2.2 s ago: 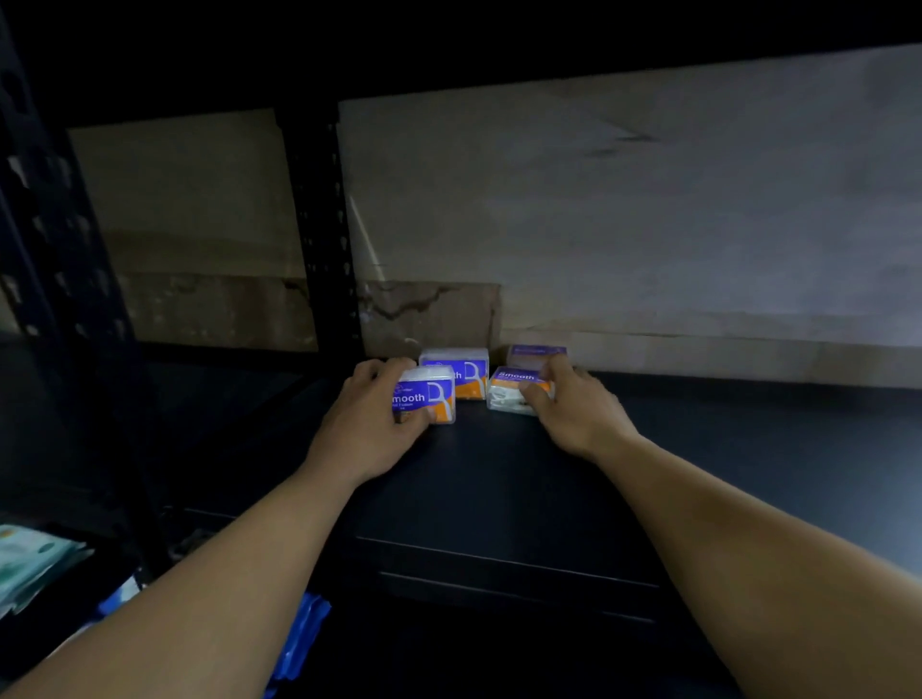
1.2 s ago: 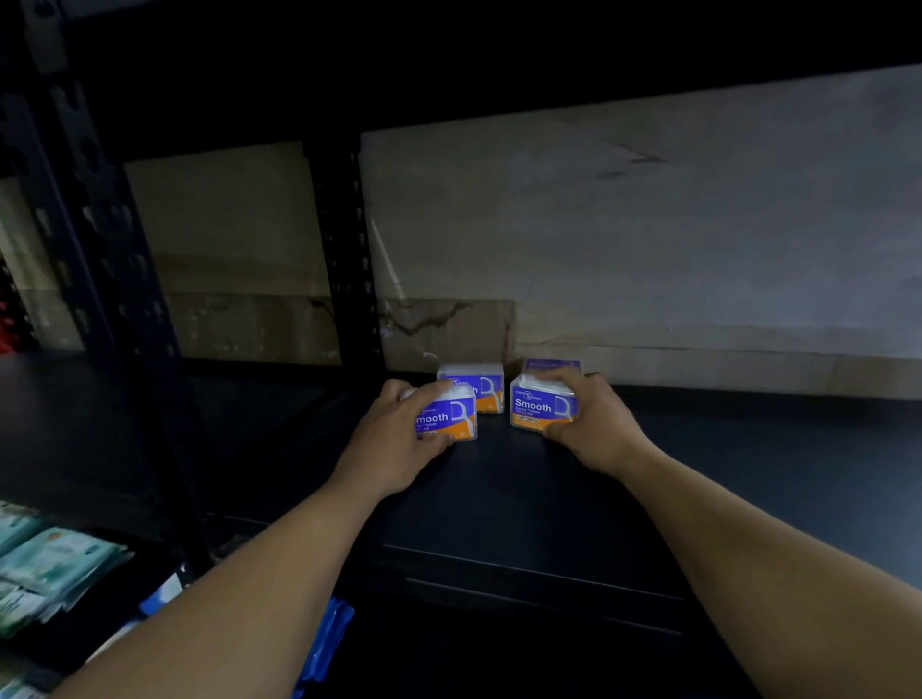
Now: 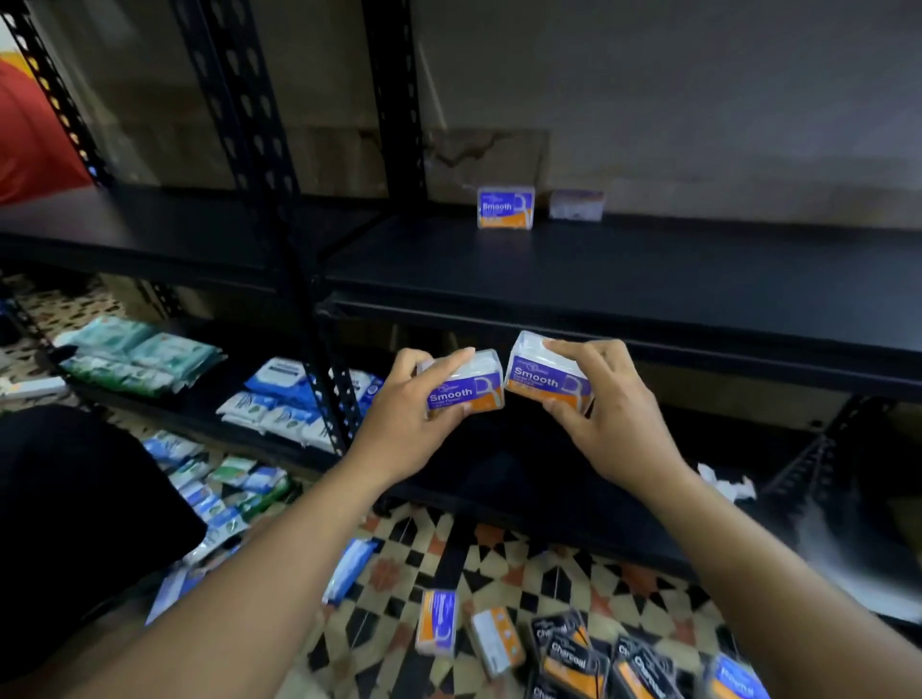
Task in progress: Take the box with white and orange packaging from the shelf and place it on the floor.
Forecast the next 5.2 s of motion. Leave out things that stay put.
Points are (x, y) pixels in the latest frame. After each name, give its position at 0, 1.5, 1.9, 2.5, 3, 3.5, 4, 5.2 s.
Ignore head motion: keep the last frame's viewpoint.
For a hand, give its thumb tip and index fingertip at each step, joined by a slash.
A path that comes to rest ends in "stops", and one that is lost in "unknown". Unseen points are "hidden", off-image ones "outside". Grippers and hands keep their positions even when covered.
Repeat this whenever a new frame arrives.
purple and orange Smooth box: (464, 383) (397, 685) stops
purple and orange Smooth box: (547, 373) (468, 694) stops
purple and orange Smooth box: (506, 208) (506, 208) (506, 208) (506, 208) (506, 208) (504, 211) (502, 215) (466, 409)
purple and orange Smooth box: (576, 205) (576, 205) (576, 205) (576, 205) (576, 205) (566, 212) (579, 207) (544, 416)
left hand: (464, 405)/(465, 345) (449, 515)/(443, 481) (479, 363)/(473, 327) (503, 272)/(497, 250) (502, 220)/(500, 200) (508, 219)/(499, 189) (502, 224)/(503, 184) (465, 433)/(464, 375)
right hand: (550, 402)/(552, 342) (497, 531)/(499, 499) (510, 366)/(512, 330) (535, 279)/(537, 259) (558, 233)/(562, 211) (572, 203)/(585, 199) (572, 228)/(583, 185) (548, 444)/(549, 380)

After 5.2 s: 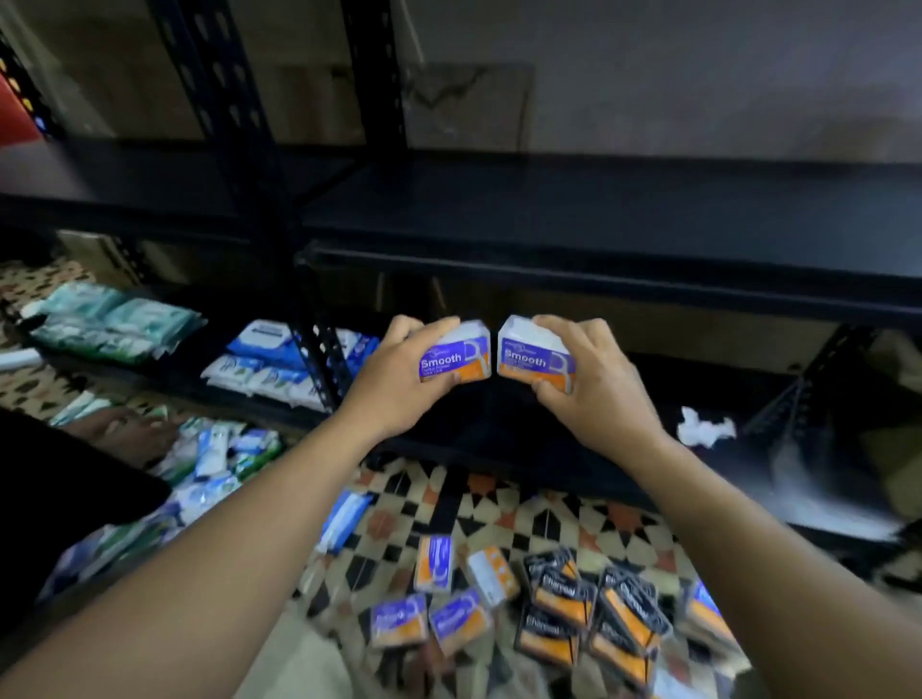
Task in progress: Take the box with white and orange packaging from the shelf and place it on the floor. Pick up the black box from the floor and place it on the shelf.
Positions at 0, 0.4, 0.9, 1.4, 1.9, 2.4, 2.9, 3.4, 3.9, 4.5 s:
purple and orange Smooth box: (455, 353) (439, 548) (437, 577) (430, 571) stops
purple and orange Smooth box: (534, 355) (515, 567) (501, 568) stops
black and orange Charcoal box: (563, 597) (563, 597) (563, 597) (563, 597) (578, 596) (579, 581) (581, 531) (634, 300) (648, 208) (646, 169)
black and orange Charcoal box: (634, 605) (634, 605) (639, 590) (641, 581) (643, 575) (642, 574) (656, 560) (772, 310) (755, 207) (714, 172)
left hand: (456, 376)/(453, 318) (431, 555)/(437, 528) (436, 555)/(431, 527) (526, 571)/(525, 541) (566, 620)/(577, 564) (582, 613)/(586, 557) (573, 539)/(590, 502) (623, 318)/(647, 252) (647, 204)/(659, 168) (639, 166)/(658, 124)
right hand: (539, 381)/(539, 317) (525, 582)/(509, 541) (528, 552)/(528, 525) (588, 589)/(591, 567) (631, 635)/(651, 607) (624, 627)/(640, 580) (651, 593)/(649, 539) (759, 349)/(783, 264) (779, 234)/(773, 168) (737, 186)/(733, 138)

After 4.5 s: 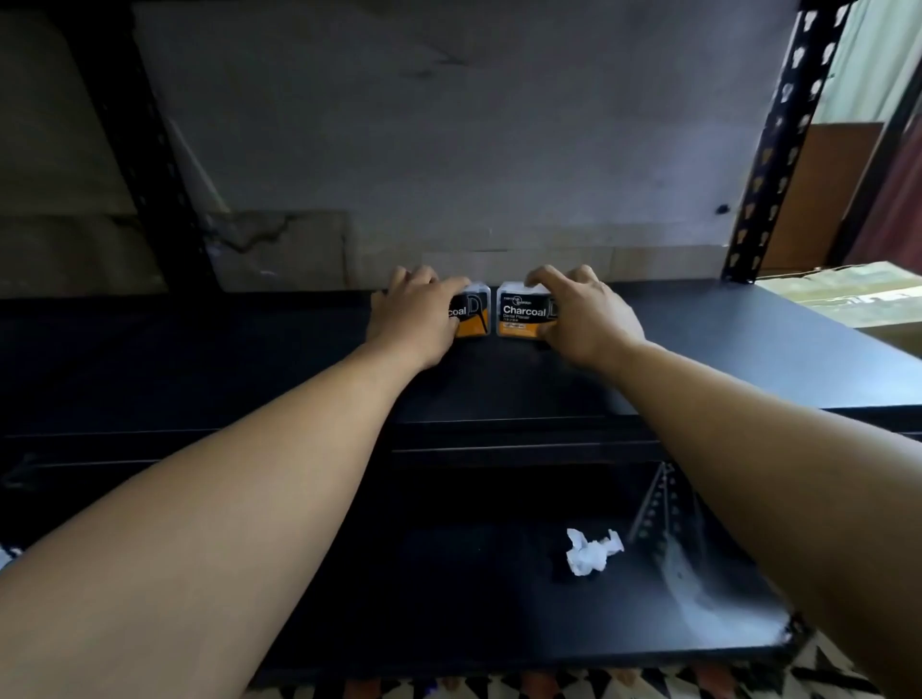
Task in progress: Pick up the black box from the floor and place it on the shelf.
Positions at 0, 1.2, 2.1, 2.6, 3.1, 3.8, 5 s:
black and orange Charcoal box: outside outside outside outside outside outside (446, 357)
black and orange Charcoal box: outside outside outside outside outside outside (558, 356)
left hand: (454, 312)/(464, 272) (500, 628)/(496, 574) outside outside outside outside/(476, 675) (430, 368)/(444, 323)
right hand: (547, 325)/(533, 281) (526, 636)/(529, 591) outside outside outside outside (576, 369)/(558, 320)

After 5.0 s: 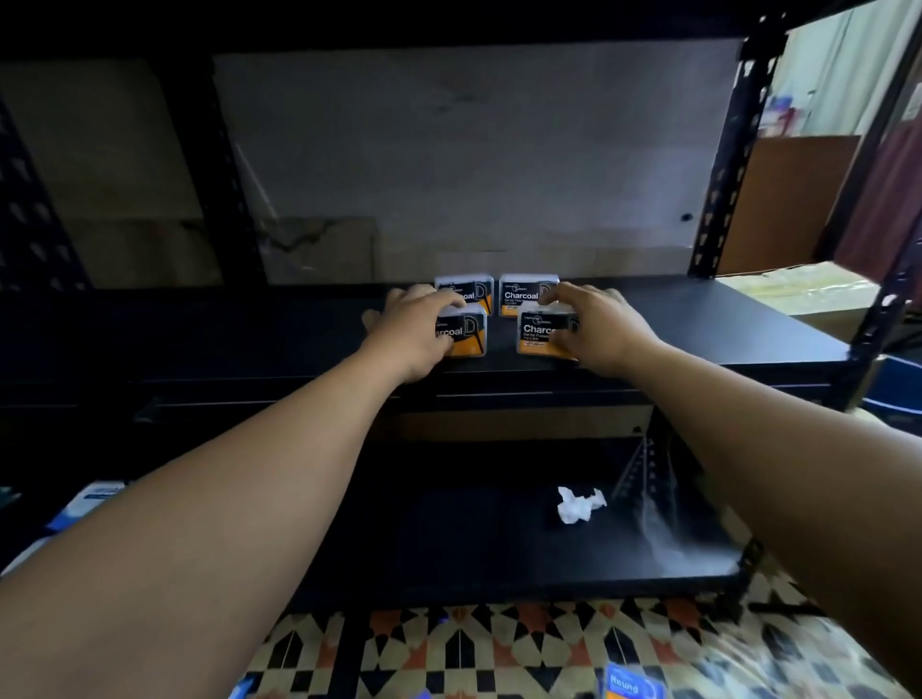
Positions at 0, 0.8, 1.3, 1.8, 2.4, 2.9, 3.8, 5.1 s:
black and orange Charcoal box: (460, 331) (471, 308) (467, 302) stops
black and orange Charcoal box: (546, 330) (534, 310) (536, 300) stops
black and orange Charcoal box: outside outside outside outside outside outside (471, 449) (464, 321)
black and orange Charcoal box: outside outside outside outside outside outside (566, 450) (544, 321)
left hand: (450, 334)/(461, 301) (470, 317)/(464, 263) (491, 442)/(487, 415) (502, 662)/(500, 622) outside outside/(501, 696) (469, 461)/(478, 409) (477, 342)/(465, 268)
right hand: (558, 335)/(545, 299) (540, 326)/(542, 269) (557, 429)/(566, 391) (565, 680)/(564, 641) outside outside (578, 470)/(562, 418) (550, 347)/(558, 283)

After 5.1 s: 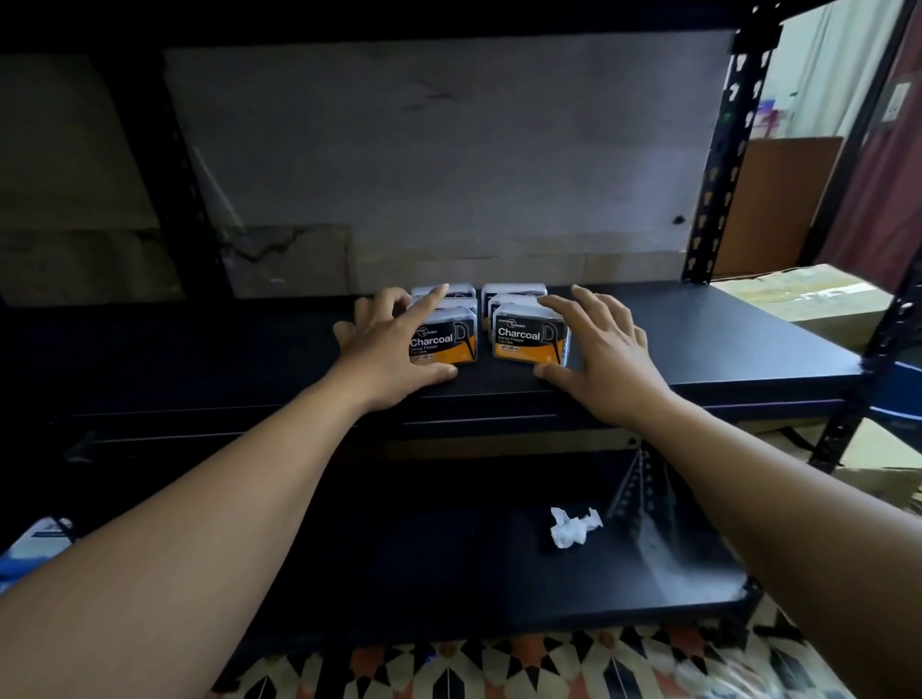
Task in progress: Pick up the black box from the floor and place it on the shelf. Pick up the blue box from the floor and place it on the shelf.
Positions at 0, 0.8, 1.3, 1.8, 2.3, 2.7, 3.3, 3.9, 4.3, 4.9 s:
blue and orange Round box: outside outside outside outside outside outside (615, 645) (666, 381) (676, 342) (650, 309)
blue and orange Round box: outside outside outside outside outside outside outside (778, 373) (744, 341) (697, 307)
left hand: (457, 362)/(442, 279) (556, 653)/(550, 603) outside/(600, 692) outside/(644, 686) outside outside/(640, 692) (616, 665)/(630, 594) (668, 396)/(684, 321) (659, 348)/(665, 312) (631, 312)/(638, 280)
right hand: (537, 365)/(545, 295) outside/(638, 630) outside outside outside outside outside/(738, 685) (772, 389)/(785, 339) (744, 348)/(749, 310) (699, 316)/(704, 277)

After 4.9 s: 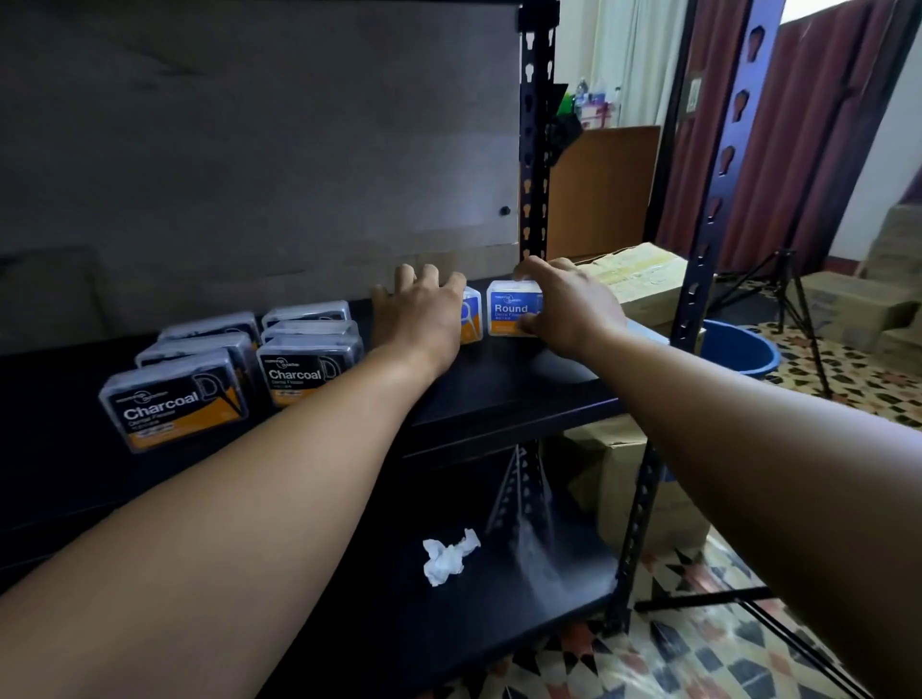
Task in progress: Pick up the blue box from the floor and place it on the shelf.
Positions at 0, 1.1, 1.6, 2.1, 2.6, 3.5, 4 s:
blue and orange Round box: (467, 316) (440, 305) stops
blue and orange Round box: outside outside outside outside outside (514, 657) (454, 400)
blue and orange Round box: outside outside outside outside outside (633, 665) (584, 390)
left hand: (447, 322)/(450, 284) outside/(558, 696) outside outside outside (512, 677)/(521, 579) (456, 424)/(454, 342)
right hand: (519, 317)/(517, 273) outside outside outside outside (629, 690)/(623, 621) (596, 414)/(574, 341)

